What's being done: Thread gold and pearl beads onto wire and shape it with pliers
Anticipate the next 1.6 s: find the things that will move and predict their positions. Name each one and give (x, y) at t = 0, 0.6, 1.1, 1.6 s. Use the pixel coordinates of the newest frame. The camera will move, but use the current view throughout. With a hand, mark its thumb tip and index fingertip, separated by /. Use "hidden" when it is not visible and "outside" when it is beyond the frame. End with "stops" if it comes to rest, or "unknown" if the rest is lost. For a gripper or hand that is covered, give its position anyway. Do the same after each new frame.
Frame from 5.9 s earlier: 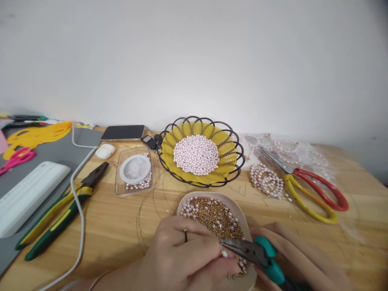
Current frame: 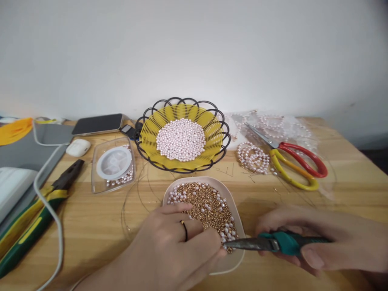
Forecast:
left hand: (218, 240)/(205, 252) (220, 241)/(205, 254) (222, 243)/(209, 244) (233, 254)/(218, 238)
right hand: (300, 250)/(263, 237) (297, 248)/(262, 236) (300, 252)/(263, 239) (291, 250)/(258, 236)

